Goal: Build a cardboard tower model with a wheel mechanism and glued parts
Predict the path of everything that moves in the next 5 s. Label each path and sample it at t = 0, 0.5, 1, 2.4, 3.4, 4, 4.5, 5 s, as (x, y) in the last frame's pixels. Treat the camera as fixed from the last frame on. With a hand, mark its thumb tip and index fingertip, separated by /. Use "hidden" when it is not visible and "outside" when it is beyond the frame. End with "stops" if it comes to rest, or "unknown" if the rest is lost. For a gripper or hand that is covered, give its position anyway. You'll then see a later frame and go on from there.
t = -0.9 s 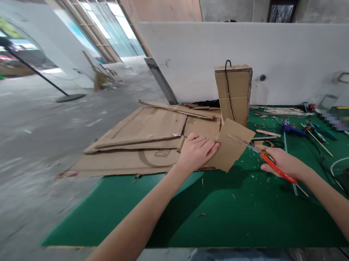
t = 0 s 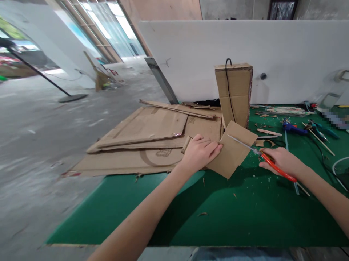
orange and yellow scissors: (261, 154) (261, 154) (262, 153) hidden (252, 142) (253, 144) (255, 137) (257, 136)
L-shaped cardboard sheet: (225, 152) (228, 154) (227, 155) (186, 147) stops
small rectangular cardboard strip: hidden hidden hidden (249, 137) (229, 106) (232, 109) (230, 115) (232, 119)
left hand: (219, 145)/(213, 152) (223, 146)/(216, 154) (224, 146)/(216, 153) (241, 144)/(238, 138) (225, 115)/(224, 116) (231, 118)/(226, 120) (240, 123)/(236, 121) (220, 125)/(231, 108)
right hand: (260, 164)/(259, 153) (258, 163)/(262, 158) (259, 169)/(262, 162) unknown

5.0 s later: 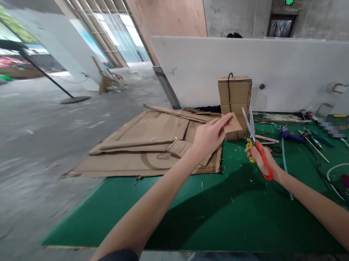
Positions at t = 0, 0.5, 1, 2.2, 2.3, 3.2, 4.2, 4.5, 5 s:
orange and yellow scissors: (255, 142) (255, 144) (252, 144) (249, 147) (249, 147) (251, 147) stops
small rectangular cardboard strip: (232, 125) (220, 113) (223, 113) (228, 118) (229, 117) (230, 118) (233, 119) stops
left hand: (220, 131)/(231, 115) (223, 116)/(213, 99) (226, 120)/(222, 116) (233, 123)/(229, 121) (232, 123)/(230, 120) (234, 125)/(232, 121) (236, 127)/(236, 124) stops
right hand: (250, 147)/(246, 142) (251, 150)/(246, 144) (247, 149)/(244, 146) (244, 152)/(242, 145) (244, 152)/(242, 146) (245, 152)/(245, 144) (244, 156)/(244, 144) (246, 152)/(245, 145) (246, 151)/(245, 146)

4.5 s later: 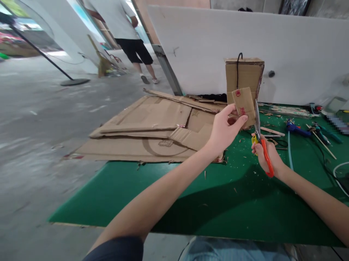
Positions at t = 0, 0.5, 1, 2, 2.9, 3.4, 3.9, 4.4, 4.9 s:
orange and yellow scissors: (260, 138) (259, 138) (258, 137) (257, 136) (262, 134) (271, 134) (263, 138) stops
small rectangular cardboard strip: (244, 107) (243, 108) (244, 110) (244, 111) (248, 115) (241, 110) (240, 111) stops
left hand: (247, 117)/(247, 112) (246, 116)/(247, 112) (246, 119)/(248, 116) (247, 118)/(246, 117) (249, 124)/(245, 121) (240, 115)/(238, 114) (243, 113)/(240, 116) (244, 114)/(240, 118) (243, 114)/(237, 118)

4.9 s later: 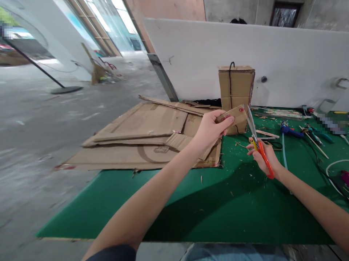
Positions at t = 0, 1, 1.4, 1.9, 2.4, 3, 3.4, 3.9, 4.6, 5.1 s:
orange and yellow scissors: (257, 142) (255, 141) (255, 142) (256, 140) (260, 140) (263, 140) (265, 137) (267, 137) (258, 144) (257, 145)
small rectangular cardboard strip: (232, 118) (233, 119) (233, 120) (232, 119) (233, 117) (233, 114) (230, 127) (225, 131) (229, 124) (233, 125)
left hand: (235, 119)/(230, 122) (235, 122)/(229, 126) (235, 122)/(230, 126) (236, 123)/(229, 128) (231, 125)/(231, 119) (230, 119)/(231, 113) (235, 129)/(233, 120) (224, 105)/(235, 127) (238, 125)/(235, 123) (240, 127)/(236, 129)
right hand: (251, 151)/(248, 141) (249, 145)/(248, 141) (247, 150)/(246, 142) (250, 143)/(249, 144) (254, 143)/(252, 145) (256, 145)/(255, 148) (258, 140)/(255, 143) (259, 140)/(256, 145) (252, 154)/(250, 140) (251, 157)/(249, 140)

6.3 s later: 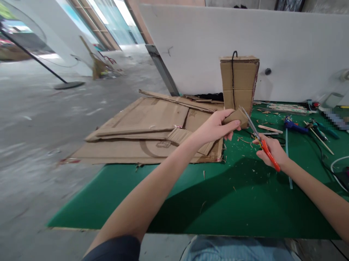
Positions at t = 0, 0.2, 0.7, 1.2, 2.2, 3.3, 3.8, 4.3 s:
small rectangular cardboard strip: (236, 120) (237, 120) (235, 119) (234, 119) (231, 120) (229, 118) (223, 110) (228, 103)
left hand: (242, 123)/(239, 126) (242, 123)/(238, 126) (241, 122)/(236, 124) (240, 122)/(236, 128) (237, 122)/(234, 129) (235, 120)/(230, 127) (224, 117)/(223, 109) (231, 109)/(222, 103)
right hand: (255, 151)/(252, 136) (255, 151)/(252, 137) (251, 147)/(258, 148) (252, 147)/(258, 150) (249, 149)/(261, 149) (251, 146)/(262, 151) unknown

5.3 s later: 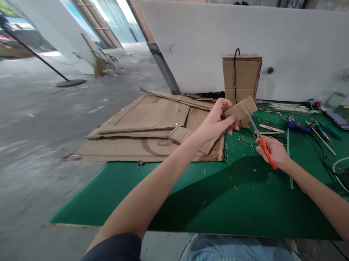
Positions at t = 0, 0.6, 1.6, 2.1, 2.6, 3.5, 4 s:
orange and yellow scissors: (260, 137) (261, 137) (262, 138) (259, 134) (260, 135) (274, 128) (272, 129)
small rectangular cardboard strip: (240, 109) (241, 109) (244, 114) (239, 113) (230, 107) (249, 148) (251, 153)
left hand: (237, 118)/(229, 109) (241, 117)/(232, 110) (241, 121)/(232, 116) (239, 120)/(229, 114) (233, 109)/(224, 105) (247, 151)/(250, 144) (249, 152)/(250, 144)
right hand: (255, 147)/(257, 144) (255, 145)/(262, 149) (256, 147)/(258, 146) (255, 143)/(263, 152) (253, 145)/(257, 148) (267, 131)/(261, 138) (264, 133)/(259, 138)

